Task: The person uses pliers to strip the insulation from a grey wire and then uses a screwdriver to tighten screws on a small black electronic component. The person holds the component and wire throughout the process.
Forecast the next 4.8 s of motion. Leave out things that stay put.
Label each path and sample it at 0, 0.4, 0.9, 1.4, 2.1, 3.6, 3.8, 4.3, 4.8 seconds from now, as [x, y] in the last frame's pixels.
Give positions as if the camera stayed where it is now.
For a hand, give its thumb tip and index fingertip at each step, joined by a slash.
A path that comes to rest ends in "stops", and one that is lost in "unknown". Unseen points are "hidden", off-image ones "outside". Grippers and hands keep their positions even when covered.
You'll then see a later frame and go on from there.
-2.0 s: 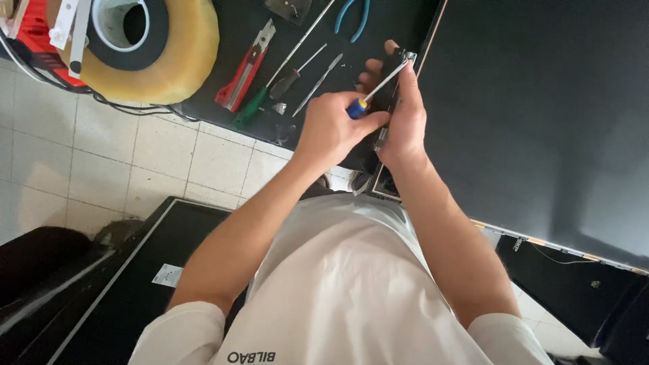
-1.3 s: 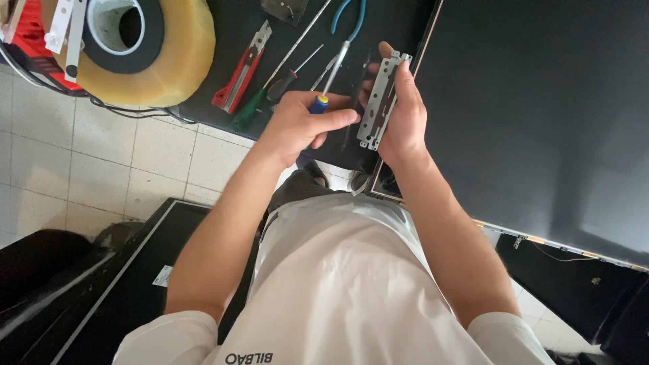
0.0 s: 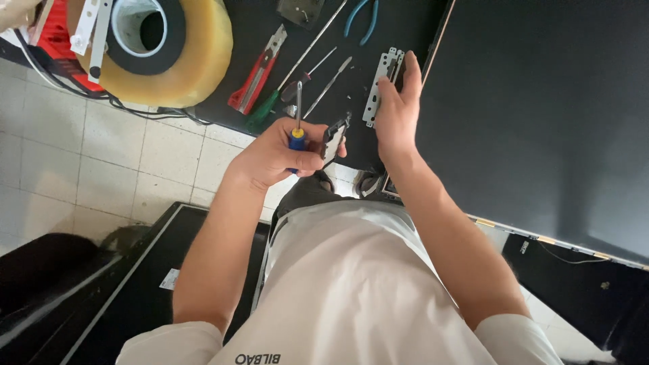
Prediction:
blue and yellow screwdriver: [297, 132] [343, 152] [537, 245] [645, 310] [610, 289] [609, 283] [616, 283] [599, 280] [581, 274]
black electronic component: [334, 140] [375, 168] [545, 266] [639, 328] [621, 308] [620, 299] [626, 300] [608, 297] [591, 292]
perforated metal bracket: [382, 85] [387, 101] [387, 101] [387, 101] [387, 101] [387, 101] [387, 101] [387, 101] hidden
grey wire: [568, 262] [568, 262] [568, 262] [535, 234] outside outside outside outside outside
left hand: [325, 165]/[340, 154] [364, 192]/[374, 177] [537, 287]/[549, 268] [637, 350]/[639, 323] [611, 319]/[619, 306] [615, 314]/[615, 297] [623, 314]/[622, 297] [610, 307]/[595, 304] [592, 299]/[578, 293]
right hand: [388, 81]/[411, 54] [441, 187]/[435, 176] [546, 265]/[553, 269] [518, 231]/[522, 229] outside outside outside outside outside

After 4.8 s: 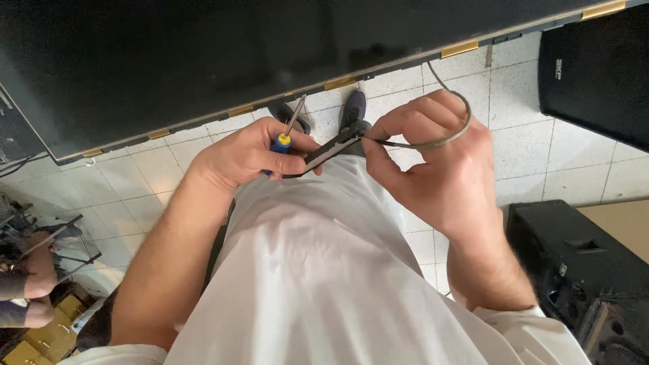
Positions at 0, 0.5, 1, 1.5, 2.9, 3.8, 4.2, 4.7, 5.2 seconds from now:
blue and yellow screwdriver: [284, 139] [282, 141] [281, 138] [283, 139] [288, 148] [295, 136] [302, 134] [299, 150] [287, 122]
black electronic component: [327, 152] [325, 153] [321, 151] [323, 153] [328, 160] [313, 115] [323, 123] [299, 116] [306, 100]
grey wire: [467, 122] [457, 114] [453, 121] [478, 121] [467, 135] [485, 137] [478, 140] [462, 145] [471, 131]
left hand: [306, 166]/[322, 159] [304, 170]/[317, 171] [305, 167]/[317, 169] [306, 169]/[319, 168] [309, 176]/[320, 183] [336, 154]/[339, 156] [352, 159]/[353, 164] [354, 140]/[351, 142] [345, 126]/[342, 141]
right hand: [373, 133]/[379, 140] [374, 129]/[374, 142] [359, 130]/[362, 131] [360, 133]/[371, 131] [368, 143]/[369, 135] [369, 150]/[374, 150] [363, 162]/[366, 159] [361, 154]/[356, 131] [367, 136]/[363, 119]

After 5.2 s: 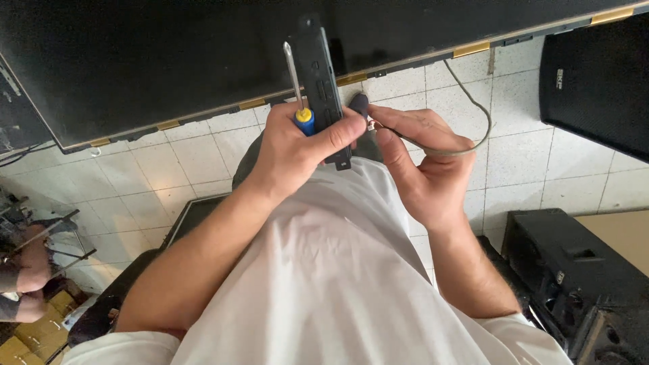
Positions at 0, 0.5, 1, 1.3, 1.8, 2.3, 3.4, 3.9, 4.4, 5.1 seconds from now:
blue and yellow screwdriver: [303, 115] [305, 118] [302, 159] [304, 158] [307, 161] [305, 153] [306, 123] [314, 161] [321, 167] [325, 166]
black electronic component: [323, 93] [333, 105] [336, 141] [336, 157] [344, 151] [340, 138] [333, 113] [349, 138] [348, 142] [351, 143]
grey wire: [489, 127] [490, 117] [503, 112] [493, 116] [468, 145] [464, 144] [493, 113] [490, 127] [461, 147] [451, 162]
left hand: [361, 120]/[356, 136] [361, 138]/[353, 149] [324, 166]/[350, 141] [320, 169]/[337, 193] [327, 170]/[356, 161] [342, 162]/[349, 147] [362, 139]/[352, 135] [349, 164]/[347, 140] [351, 153]/[346, 140] [355, 150]/[356, 139]
right hand: [381, 131]/[378, 115] [378, 135]/[373, 128] [389, 123]/[385, 121] [386, 122]/[382, 118] [383, 128]/[383, 128] [383, 125]/[381, 136] [372, 141]/[369, 135] [383, 135]/[384, 135] [378, 136]/[383, 141] [379, 140]/[375, 149]

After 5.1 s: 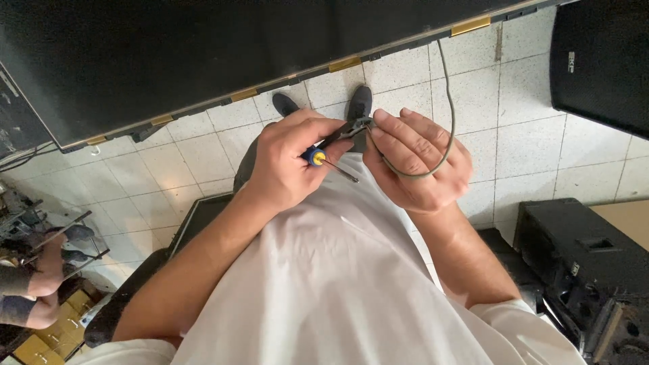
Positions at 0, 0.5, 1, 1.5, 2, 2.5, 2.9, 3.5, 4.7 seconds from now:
grey wire: [449, 147] [451, 143] [450, 142] [454, 132] [454, 122] [461, 126] [477, 131] [469, 125] [479, 133]
right hand: [372, 128]/[369, 137] [372, 125]/[368, 134] [372, 126]/[370, 136] [372, 113]/[370, 127] [371, 115]/[367, 119] [366, 116]/[367, 124] [375, 120]/[374, 122] [362, 118]/[364, 121] [375, 121]/[378, 123]

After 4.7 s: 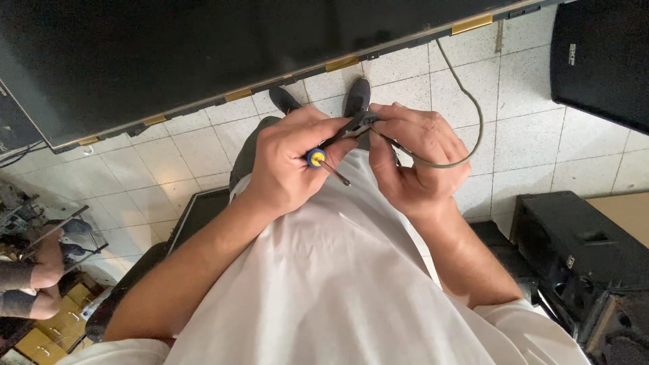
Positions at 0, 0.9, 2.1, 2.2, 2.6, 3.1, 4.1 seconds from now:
black electronic component: [351, 128] [354, 123] [352, 118] [352, 118] [354, 121] [354, 123] [364, 131]
grey wire: [480, 137] [478, 135] [471, 134] [470, 136] [475, 134] [481, 129] [493, 136]
right hand: [373, 124]/[377, 125] [384, 111]/[380, 124] [372, 114]/[371, 122] [372, 114]/[371, 122] [373, 117]/[371, 120] [372, 121]/[370, 120] [377, 132]/[383, 130]

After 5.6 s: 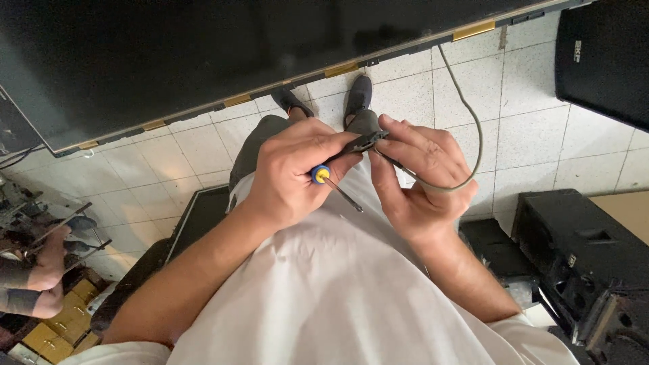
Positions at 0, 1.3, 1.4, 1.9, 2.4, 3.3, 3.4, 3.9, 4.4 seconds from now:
black electronic component: [360, 144] [366, 150] [367, 151] [364, 152] [366, 149] [355, 156] [357, 157] [357, 151] [356, 152]
grey wire: [480, 154] [495, 149] [497, 150] [484, 161] [469, 172] [490, 154] [491, 155] [493, 163] [472, 172]
left hand: [358, 154]/[362, 136] [362, 164]/[366, 146] [364, 165]/[367, 148] [360, 159]/[364, 143] [362, 159]/[367, 146] [355, 165]/[359, 147] [356, 166]/[360, 148] [357, 165]/[361, 143] [360, 159]/[363, 141]
right hand: [375, 146]/[381, 147] [389, 158]/[389, 152] [391, 160]/[392, 153] [387, 154]/[388, 155] [392, 146]/[397, 152] [382, 159]/[385, 158] [388, 157]/[386, 162] [395, 154]/[391, 156] [382, 158]/[384, 162]

